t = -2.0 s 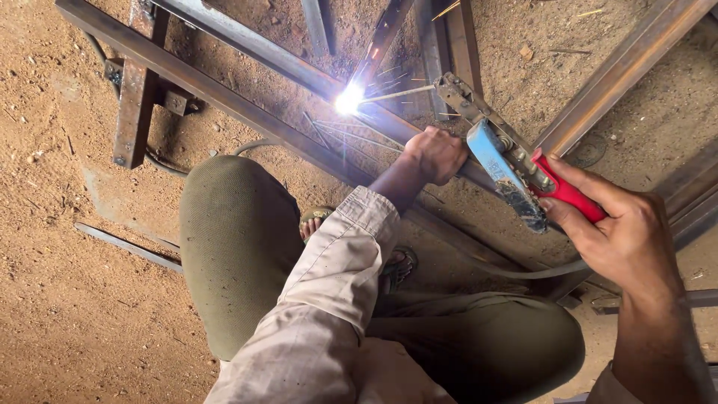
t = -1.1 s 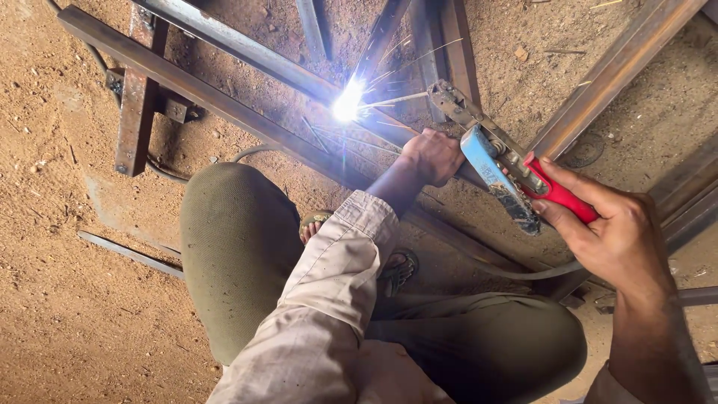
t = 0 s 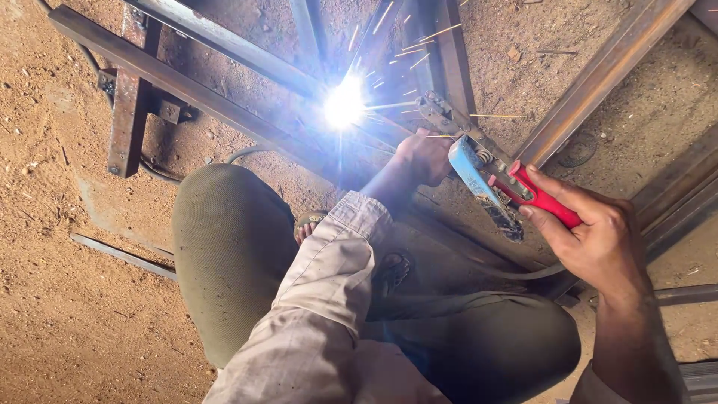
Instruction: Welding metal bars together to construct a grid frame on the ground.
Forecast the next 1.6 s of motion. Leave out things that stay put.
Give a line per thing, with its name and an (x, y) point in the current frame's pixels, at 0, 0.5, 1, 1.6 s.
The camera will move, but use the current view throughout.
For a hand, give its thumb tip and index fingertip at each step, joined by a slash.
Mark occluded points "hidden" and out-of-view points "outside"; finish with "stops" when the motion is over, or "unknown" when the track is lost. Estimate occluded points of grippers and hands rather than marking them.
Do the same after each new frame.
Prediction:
red and blue welding electrode holder: (494, 168) (491, 171) (485, 182) (478, 195)
left hand: (445, 163)/(439, 156) (441, 165)/(438, 161) (436, 171)/(435, 166) (444, 167)/(453, 159)
right hand: (526, 209)/(533, 166) (524, 213)/(533, 171) (517, 221)/(525, 182) (506, 234)/(513, 199)

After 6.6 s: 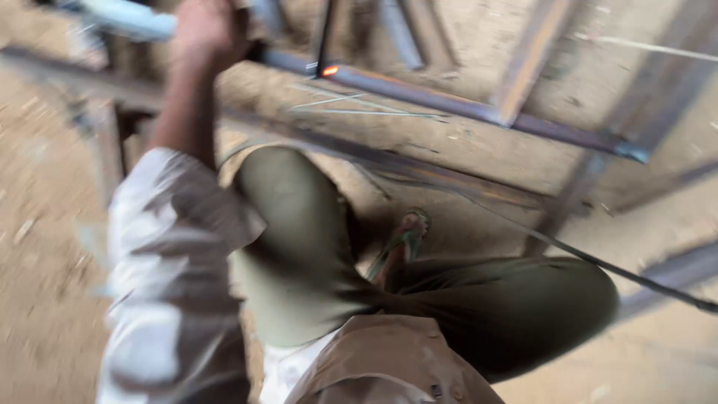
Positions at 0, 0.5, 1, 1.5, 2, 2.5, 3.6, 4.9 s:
red and blue welding electrode holder: hidden (655, 183) (622, 168) (617, 166) (616, 164) stops
left hand: (242, 15)/(224, 11) (206, 9)/(211, 16) (201, 10)/(208, 12) (202, 14)/(202, 9) (203, 13)/(205, 12) (205, 8)/(209, 10) (203, 10)/(206, 16) (203, 8)/(207, 6)
right hand: (690, 189)/(709, 156) (690, 228)/(713, 188) (656, 216)/(676, 176) (657, 213)/(671, 177) (649, 208)/(670, 172) (650, 207)/(667, 171) stops

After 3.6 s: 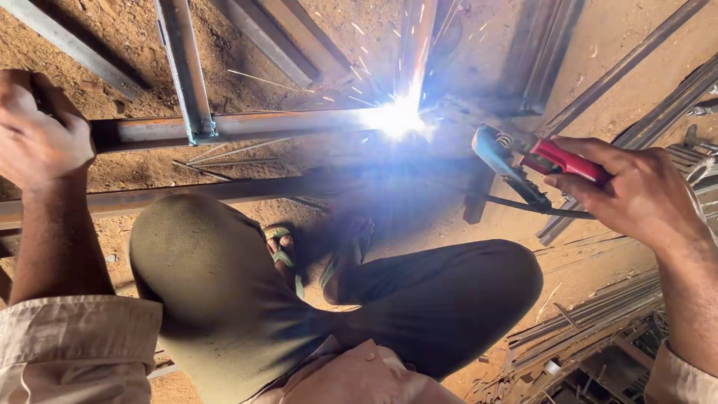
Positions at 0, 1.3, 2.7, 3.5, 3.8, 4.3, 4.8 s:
red and blue welding electrode holder: (518, 145) (515, 143) (514, 141) (494, 164) (459, 226) (366, 220) (367, 219)
left hand: (35, 96)/(43, 101) (34, 97)/(38, 92) (35, 90)/(46, 93) (37, 84)/(38, 77) (26, 83)/(40, 90) (17, 65)/(34, 91) (20, 68)/(28, 88)
right hand: (554, 184)/(561, 146) (556, 181)/(561, 148) (553, 177)/(557, 144) (533, 192)/(541, 158) (405, 263)/(420, 250) (368, 262)/(364, 247) (370, 253)/(363, 253)

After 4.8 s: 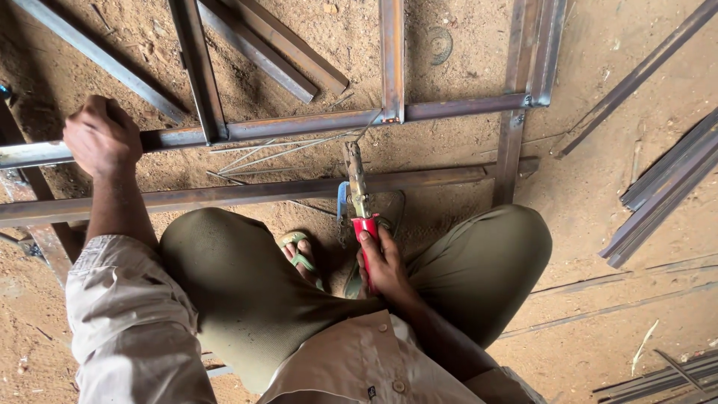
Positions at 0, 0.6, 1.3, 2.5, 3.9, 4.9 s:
red and blue welding electrode holder: (360, 204) (363, 202) (374, 212) (372, 200) stops
left hand: (103, 99)/(108, 115) (106, 102)/(111, 118) (110, 112)/(118, 120) stops
right hand: (363, 235)/(360, 238) (366, 233)/(362, 235) (392, 240)/(380, 231) (372, 226)/(369, 225) (375, 224)/(373, 229) (373, 225)/(369, 221)

